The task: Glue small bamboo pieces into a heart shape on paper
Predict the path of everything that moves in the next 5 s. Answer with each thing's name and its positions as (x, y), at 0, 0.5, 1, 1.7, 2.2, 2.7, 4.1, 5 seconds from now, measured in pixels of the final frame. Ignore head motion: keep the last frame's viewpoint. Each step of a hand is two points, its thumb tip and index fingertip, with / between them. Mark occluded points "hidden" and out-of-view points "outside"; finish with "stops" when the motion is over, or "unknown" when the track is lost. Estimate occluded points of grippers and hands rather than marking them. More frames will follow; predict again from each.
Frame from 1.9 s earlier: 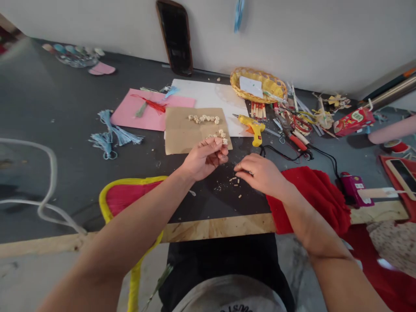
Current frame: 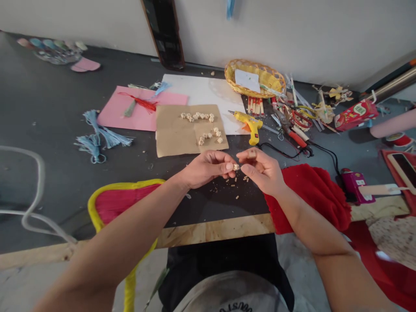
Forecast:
right hand: (242, 168)/(237, 159) (239, 170)/(235, 165) (237, 173)/(235, 164) (241, 171)/(243, 162) (255, 157)/(251, 158) (238, 170)/(239, 162) (245, 168)/(239, 157) (249, 160)/(244, 164)

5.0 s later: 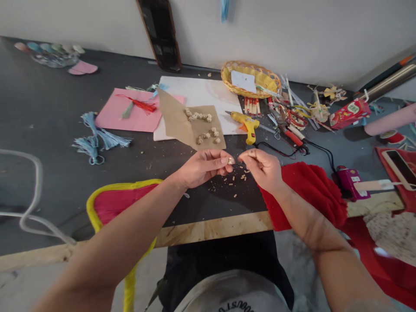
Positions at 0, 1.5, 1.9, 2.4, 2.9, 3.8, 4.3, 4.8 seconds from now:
left hand: (229, 161)/(232, 163) (235, 167)/(234, 165) (234, 165)/(233, 164) (236, 170)/(233, 167) stops
right hand: (245, 158)/(241, 162) (234, 172)/(236, 160) (239, 165)/(237, 161) (235, 167)/(235, 167) (239, 167)/(234, 164) (236, 167)/(233, 166) stops

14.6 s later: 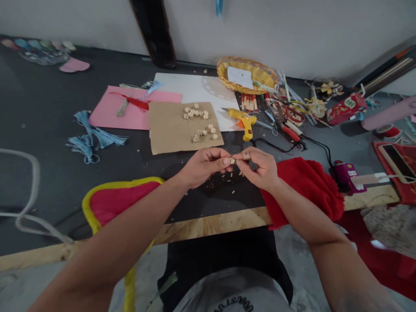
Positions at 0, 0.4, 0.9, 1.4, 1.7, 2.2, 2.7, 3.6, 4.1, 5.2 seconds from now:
small woven bamboo knot: (232, 160) (231, 158) (234, 160) (235, 161) (234, 162) (234, 164) (233, 165) (233, 164) (225, 147) (163, 109)
left hand: (233, 162)/(232, 164) (230, 157)/(230, 161) (234, 162)/(232, 164) (235, 162)/(233, 164) (235, 163)/(234, 164) (234, 166)/(233, 167) (234, 165)/(232, 167) (234, 165)/(232, 166) (227, 150)/(225, 149) (162, 112)/(163, 113)
right hand: (238, 161)/(234, 162) (237, 159)/(239, 161) (233, 164)/(231, 159) (233, 164)/(232, 161) (233, 166)/(232, 161) (232, 167)/(234, 166) (231, 169)/(232, 166) (231, 169)/(232, 165) (234, 166)/(232, 146) (231, 164)/(234, 167)

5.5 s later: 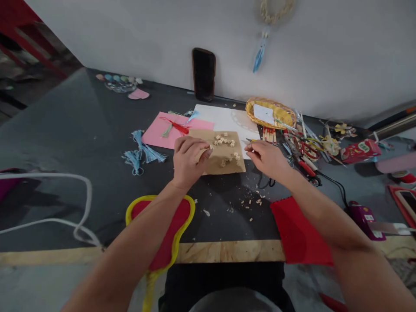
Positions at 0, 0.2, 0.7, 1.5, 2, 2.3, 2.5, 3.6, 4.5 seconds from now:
yellow hot glue gun: (266, 151) (266, 151) (266, 151) (285, 156) (283, 155) (282, 156) (282, 156) (290, 148) (286, 153)
left hand: (211, 150)/(210, 149) (208, 148)/(207, 148) (208, 150)/(207, 148) (210, 149)/(208, 148) (213, 150)/(211, 150) (210, 147)/(210, 148) (210, 142)/(210, 144) (257, 214)/(259, 199) (262, 217)/(260, 204)
right hand: (248, 154)/(247, 155) (237, 154)/(240, 155) (266, 141)/(267, 141) (284, 165)/(292, 163) (284, 164)/(290, 162) (284, 164)/(287, 163) (284, 164)/(286, 163) (295, 158)/(290, 159) (289, 163)/(286, 158)

